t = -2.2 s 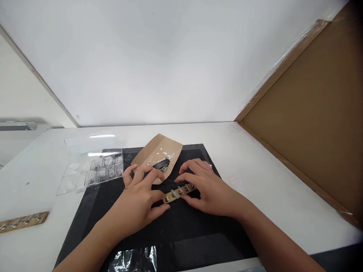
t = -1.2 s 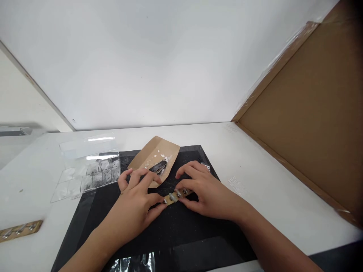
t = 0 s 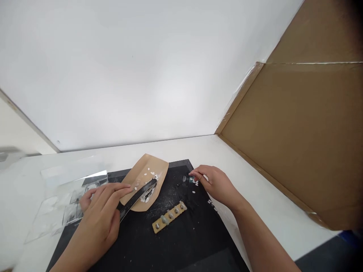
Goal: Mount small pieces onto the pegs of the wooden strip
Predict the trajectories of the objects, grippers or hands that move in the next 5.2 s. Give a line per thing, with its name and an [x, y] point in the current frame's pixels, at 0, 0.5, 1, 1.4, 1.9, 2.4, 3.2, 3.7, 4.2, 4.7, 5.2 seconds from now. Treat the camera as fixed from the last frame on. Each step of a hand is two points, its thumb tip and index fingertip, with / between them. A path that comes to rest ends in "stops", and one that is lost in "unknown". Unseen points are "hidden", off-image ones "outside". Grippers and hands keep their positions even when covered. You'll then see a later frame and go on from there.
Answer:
black nail file: [135, 198] [135, 198] [140, 199] [146, 195] [143, 195] [142, 185] [138, 188] [135, 181] [139, 193] [142, 191] [141, 189]
small clear nail tip: hidden [183, 178] [181, 175] [179, 176] [172, 182] [160, 183] [150, 182] [155, 176] [151, 186] [147, 191] [148, 184]
left hand: [115, 204]/[131, 190] [130, 202]/[134, 198] [134, 200]/[134, 202] [146, 192]/[142, 198] [142, 199]/[139, 205] [138, 188]/[136, 191] [136, 192]/[139, 178] [133, 188]/[135, 176] [143, 191]/[139, 211] [145, 192]/[143, 211] [143, 192]/[137, 213]
right hand: [193, 171]/[193, 180] [186, 179]/[183, 178] [183, 175]/[182, 174] [182, 178]/[177, 175] [176, 183]/[171, 184] [162, 185]/[161, 186] [153, 186]/[150, 186] [157, 177]/[157, 177] [153, 186]/[154, 189] [150, 187]/[155, 194] [151, 182]/[157, 191]

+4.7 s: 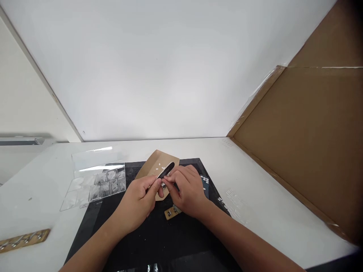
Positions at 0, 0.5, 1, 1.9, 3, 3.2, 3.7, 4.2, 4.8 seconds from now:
black nail file: [162, 175] [161, 173] [161, 174] [160, 173] [149, 169] [149, 176] [130, 183] stops
small clear nail tip: [163, 178] [165, 172] [161, 173] [165, 168] [173, 168] [172, 172] [170, 182] [173, 188] [169, 190]
left hand: [163, 179]/[160, 195] [161, 179]/[154, 196] [161, 179]/[153, 196] [161, 176]/[153, 195] [146, 176]/[147, 164] [152, 179]/[150, 169] [167, 180]/[170, 181] [172, 188]/[171, 184] [171, 191]/[163, 186]
right hand: [166, 175]/[171, 182] [168, 171]/[173, 179] [165, 170]/[170, 178] [166, 169]/[172, 178] [174, 168]/[179, 173] [173, 170]/[180, 175] [171, 182]/[180, 190] [171, 191]/[183, 196] [168, 194]/[172, 188]

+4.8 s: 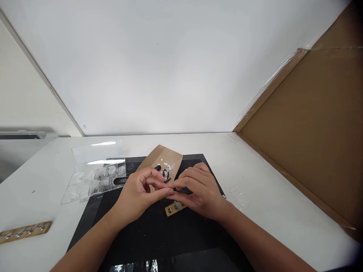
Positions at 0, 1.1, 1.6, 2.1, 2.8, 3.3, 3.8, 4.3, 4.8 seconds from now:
left hand: [172, 189]/[163, 183] [151, 177]/[150, 148] [153, 178]/[165, 170] [154, 179]/[163, 174] [148, 175]/[159, 163] [150, 175]/[159, 161] [149, 175]/[156, 160] [148, 172]/[151, 157] [149, 172]/[150, 159]
right hand: [168, 192]/[173, 186] [168, 219]/[174, 206] [168, 215]/[171, 208] [175, 225]/[172, 211] [171, 215]/[175, 217] [173, 208]/[178, 218] [170, 209]/[176, 217] [176, 221]/[164, 214] [172, 216]/[167, 213]

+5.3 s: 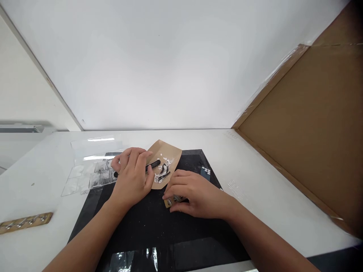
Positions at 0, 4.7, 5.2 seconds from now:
left hand: [149, 166]/[151, 154] [154, 180]/[170, 171] [156, 185]/[179, 178]

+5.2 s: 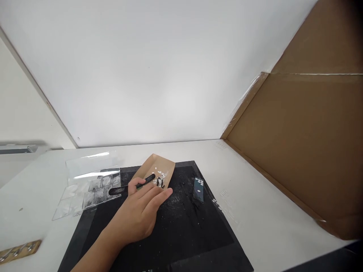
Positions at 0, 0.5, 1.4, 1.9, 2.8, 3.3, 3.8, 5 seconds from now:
clear plastic rack of nail tips: hidden hidden hidden hidden hidden [212, 141] [201, 151] [152, 180]
left hand: [150, 200]/[171, 193] [150, 202]/[170, 195] [154, 204]/[172, 194] [154, 203]/[171, 196] [152, 200]/[168, 191] [152, 200]/[167, 191] [151, 198]/[165, 190] [150, 176]/[142, 170]

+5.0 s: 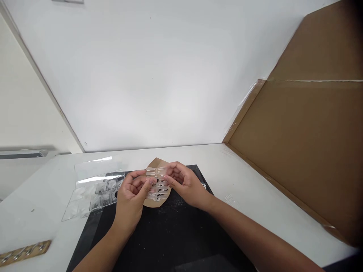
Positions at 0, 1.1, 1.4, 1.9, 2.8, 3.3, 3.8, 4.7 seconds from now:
clear plastic rack of nail tips: [157, 182] [162, 178] [163, 179] [161, 175] [161, 173] [161, 174] [160, 174] [172, 161]
left hand: [154, 178]/[146, 173] [156, 181]/[155, 179] [158, 182]/[158, 181] [160, 184]/[157, 181] [160, 185]/[156, 184] [160, 185]/[158, 182] [159, 183]/[155, 181] [177, 213]/[177, 212]
right hand: [164, 178]/[163, 170] [168, 179]/[170, 172] [168, 178]/[167, 170] [172, 173]/[172, 170] [166, 185]/[161, 183] [162, 190]/[160, 183] [168, 182]/[171, 177] [173, 174]/[175, 175]

